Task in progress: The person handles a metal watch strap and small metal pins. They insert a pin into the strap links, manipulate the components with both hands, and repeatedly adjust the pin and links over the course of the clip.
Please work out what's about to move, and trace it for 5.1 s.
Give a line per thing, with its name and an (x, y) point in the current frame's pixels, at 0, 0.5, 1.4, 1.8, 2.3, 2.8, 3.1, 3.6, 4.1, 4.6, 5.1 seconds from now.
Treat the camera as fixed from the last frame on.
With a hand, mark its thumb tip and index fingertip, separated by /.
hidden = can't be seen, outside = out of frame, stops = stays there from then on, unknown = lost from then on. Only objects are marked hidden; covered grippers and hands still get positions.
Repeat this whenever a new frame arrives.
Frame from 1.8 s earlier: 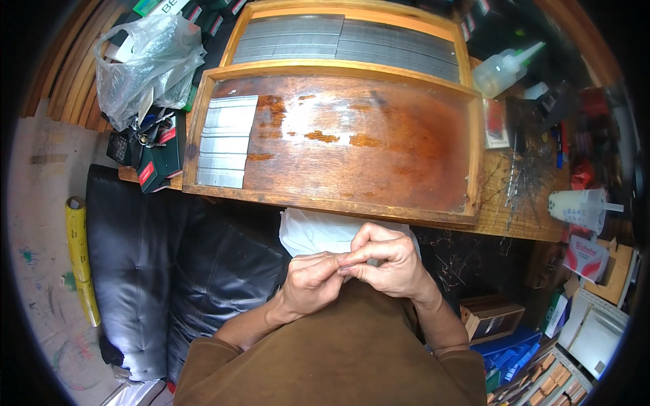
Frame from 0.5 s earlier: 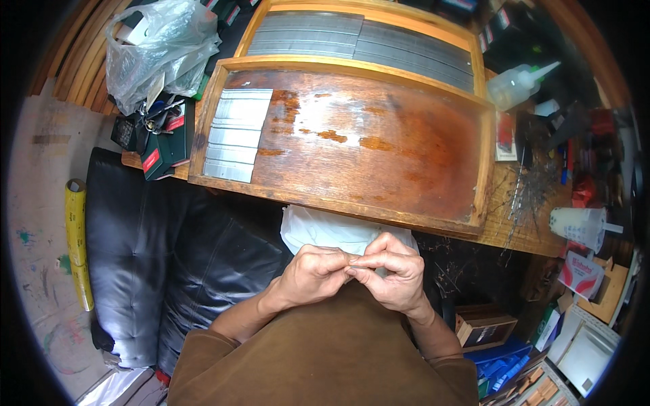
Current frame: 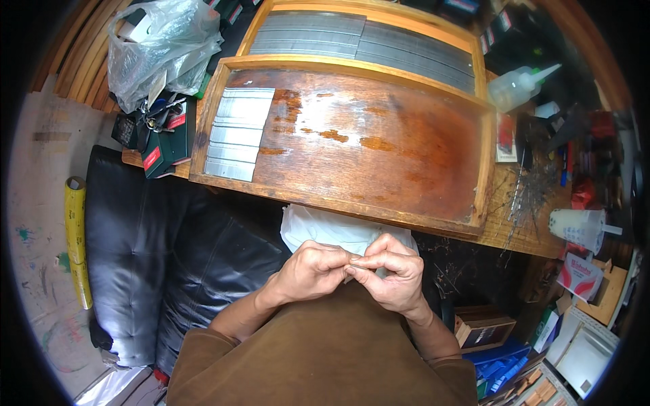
flat bundle of thin metal pins: (378, 272) (377, 273) (346, 250) (351, 267) (360, 261) (359, 263) (381, 261) (438, 264) (375, 273) (377, 270) (379, 264)
left hand: (350, 269)/(355, 265) (347, 266)/(357, 264) (350, 243)/(354, 246) (308, 248)/(355, 257) (366, 284)/(370, 258) (364, 278)/(362, 279) (378, 293)/(382, 261) (396, 273)/(403, 262) (383, 244)/(386, 250) (371, 240)/(387, 249) (390, 258)/(389, 260)
right hand: (348, 269)/(353, 262) (347, 269)/(351, 261) (354, 283)/(367, 274) (360, 281)/(373, 280) (365, 293)/(380, 294) (361, 300)/(376, 300) (379, 289)/(392, 295) (417, 287)/(428, 294) (369, 301)/(385, 304) (370, 300)/(385, 303) (369, 295)/(381, 298)

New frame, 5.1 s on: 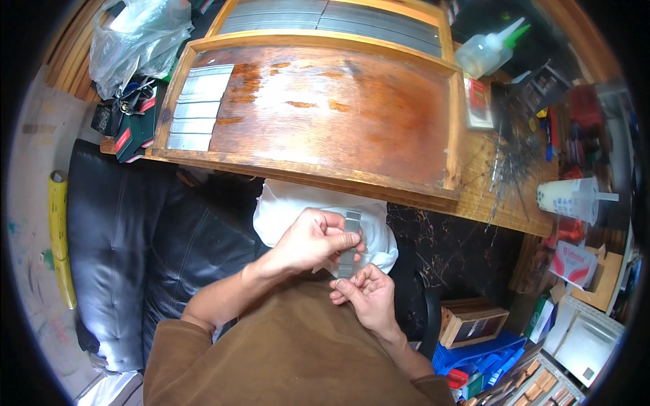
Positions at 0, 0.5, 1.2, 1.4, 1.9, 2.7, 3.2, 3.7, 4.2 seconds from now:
flat bundle of thin metal pins: (349, 246) (341, 234) (335, 242) (335, 242) (327, 263) (324, 265) (322, 241) (324, 244) (324, 258)
left hand: (359, 236)/(359, 240) (355, 223)/(355, 227) (348, 220)/(349, 227) (348, 225)/(350, 230) (340, 249)/(344, 254) (338, 252)/(344, 250) (333, 222)/(340, 224) (334, 227)/(341, 231) (333, 246)/(341, 247)
right hand: (342, 281)/(355, 284) (329, 271)/(344, 269) (343, 206)/(336, 208) (342, 207)/(335, 214) (332, 227)/(328, 232) (327, 231)/(333, 240) (331, 211)/(324, 210) (330, 215)/(328, 222) (328, 229)/(324, 231)

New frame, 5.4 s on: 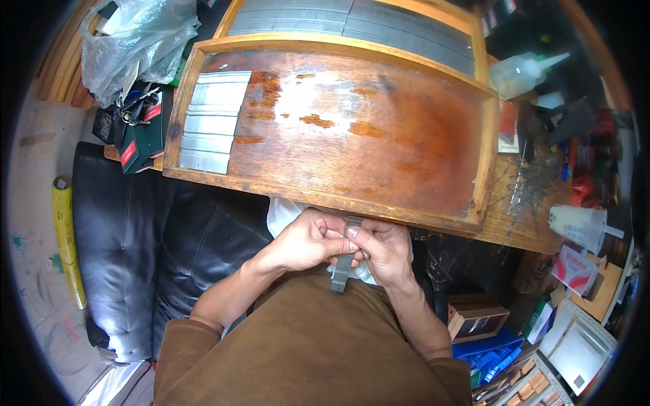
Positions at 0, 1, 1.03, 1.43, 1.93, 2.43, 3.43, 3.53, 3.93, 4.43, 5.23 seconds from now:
flat bundle of thin metal pins: (344, 257) (345, 273) (345, 274) (345, 276) (344, 277) (344, 275) (347, 264) (348, 265) (348, 249) stops
left hand: (356, 243)/(360, 246) (356, 260)/(363, 261) (356, 261)/(363, 261) (356, 263)/(364, 261) (356, 262)/(364, 262) (355, 261)/(362, 260) (351, 272)/(355, 260) (353, 273)/(356, 261) (353, 266)/(355, 255) stops
right hand: (352, 231)/(349, 233) (348, 243)/(348, 246) (349, 244)/(349, 247) (348, 247)/(362, 255) (346, 246)/(362, 256) (346, 246)/(356, 253) (347, 273)/(360, 266) (349, 273)/(362, 266) (345, 274)/(361, 269) (343, 281)/(362, 279) (341, 286)/(359, 284)

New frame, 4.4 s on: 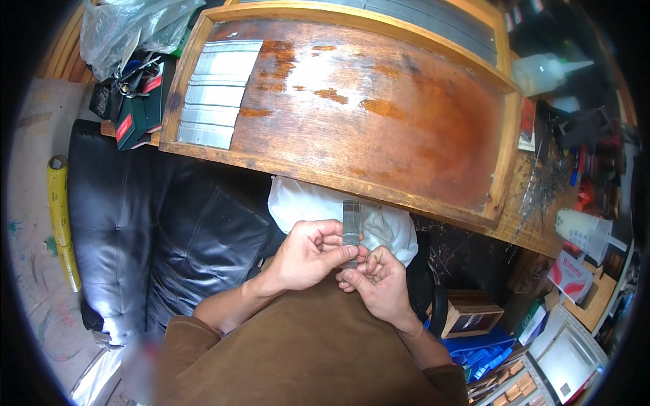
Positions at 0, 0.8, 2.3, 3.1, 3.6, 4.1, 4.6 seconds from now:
left hand: (353, 251)/(360, 241) (354, 255)/(360, 243) (356, 259)/(368, 253) (351, 256)/(357, 243) (355, 252)/(359, 234) (366, 252)/(373, 243) (375, 227)/(374, 229)
right hand: (347, 270)/(366, 269) (344, 275)/(363, 274) (354, 288)/(348, 273) (349, 279)/(371, 282) (352, 272)/(368, 282) (347, 282)/(363, 288) (338, 289)/(343, 287)

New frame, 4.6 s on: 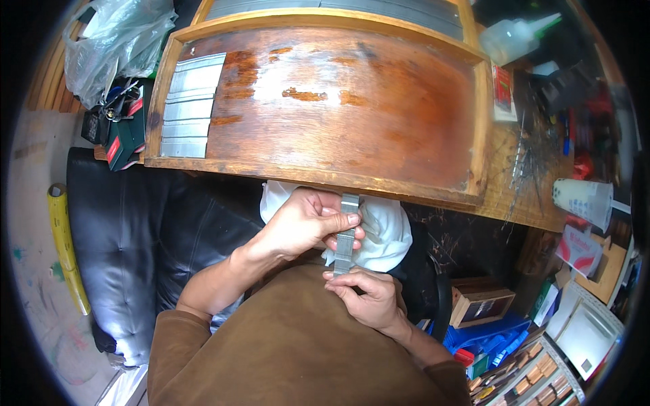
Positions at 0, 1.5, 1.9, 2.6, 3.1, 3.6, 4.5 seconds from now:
flat bundle of thin metal pins: (345, 234) (337, 239) (335, 243) (334, 258) (335, 260) (341, 237) outside
left hand: (359, 219)/(358, 222) (352, 218)/(354, 223) (347, 230)/(350, 232) (347, 242)/(353, 244) (345, 246)/(352, 246) (342, 249)/(349, 243) (328, 141)/(322, 59)
right hand: (331, 286)/(335, 283) (346, 207)/(343, 206) (340, 218)/(339, 219) (340, 227)/(334, 224) (338, 232)/(334, 227) (336, 246)/(331, 231) outside

